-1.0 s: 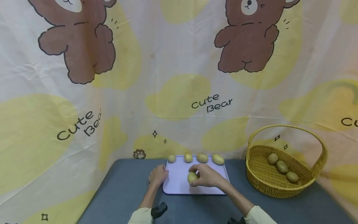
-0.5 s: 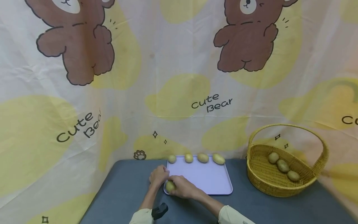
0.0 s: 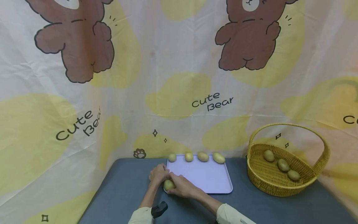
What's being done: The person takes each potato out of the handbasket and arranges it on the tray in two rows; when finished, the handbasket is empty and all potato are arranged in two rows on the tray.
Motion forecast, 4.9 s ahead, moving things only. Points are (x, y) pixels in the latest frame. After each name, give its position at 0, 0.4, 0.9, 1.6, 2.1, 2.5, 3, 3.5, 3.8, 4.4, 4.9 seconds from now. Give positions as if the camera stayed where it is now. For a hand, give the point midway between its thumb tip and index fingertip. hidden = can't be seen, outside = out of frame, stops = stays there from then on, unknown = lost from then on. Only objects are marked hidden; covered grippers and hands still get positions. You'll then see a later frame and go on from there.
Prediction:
yellow-brown potato: (269, 156) (269, 156) (269, 156) (269, 156) (269, 156) (269, 156) (263, 157) (262, 159) (263, 154) (247, 158) (205, 176)
right hand: (164, 187) (165, 187) (171, 181) (216, 163) (257, 150) (260, 153) (257, 155) (256, 155) (257, 152) (236, 157) (199, 177)

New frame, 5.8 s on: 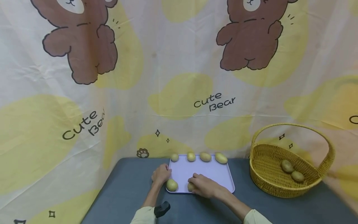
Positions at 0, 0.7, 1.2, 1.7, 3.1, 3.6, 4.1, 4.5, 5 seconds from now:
large spotted potato: (287, 166) (287, 166) (287, 166) (287, 166) hidden (286, 166) (273, 163) (262, 160) (218, 179)
right hand: (189, 188) (190, 187) (195, 182) (221, 167) unknown

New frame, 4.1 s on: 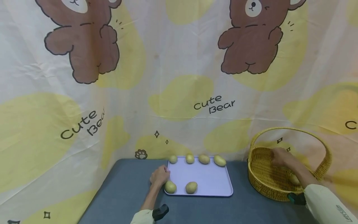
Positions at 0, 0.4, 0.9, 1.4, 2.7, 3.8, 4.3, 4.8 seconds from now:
large spotted potato: (271, 165) (260, 163) (217, 181) (208, 189) stops
yellow-brown potato: (295, 180) (295, 180) (295, 180) (295, 180) (295, 180) (295, 180) (288, 173) (282, 167)

